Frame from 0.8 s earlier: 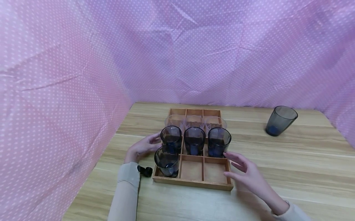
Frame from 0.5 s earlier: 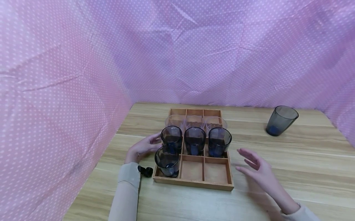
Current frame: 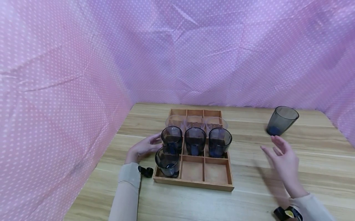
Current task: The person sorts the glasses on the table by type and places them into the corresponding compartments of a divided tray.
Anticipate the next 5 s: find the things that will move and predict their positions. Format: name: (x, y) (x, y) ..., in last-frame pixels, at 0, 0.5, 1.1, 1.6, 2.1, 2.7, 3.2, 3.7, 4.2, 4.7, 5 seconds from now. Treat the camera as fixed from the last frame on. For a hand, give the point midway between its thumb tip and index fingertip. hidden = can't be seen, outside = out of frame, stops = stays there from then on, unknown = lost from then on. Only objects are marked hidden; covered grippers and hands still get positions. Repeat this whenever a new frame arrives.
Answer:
smoky gray glass tumbler: (282, 121) (282, 121) (282, 121) (282, 122) (282, 124) (279, 132) (276, 142) (264, 148) (250, 152) (236, 152) (224, 154)
right hand: (270, 142) (290, 126) (291, 115) (286, 115) (288, 118) (287, 129) (284, 138) (271, 145) (255, 149) (240, 148) (229, 150)

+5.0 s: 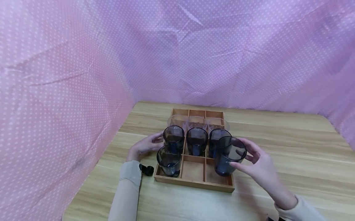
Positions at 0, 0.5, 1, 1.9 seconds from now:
smoky gray glass tumbler: (229, 156) (212, 156) (201, 158) (197, 165)
right hand: (233, 152) (213, 152) (203, 153) (198, 162)

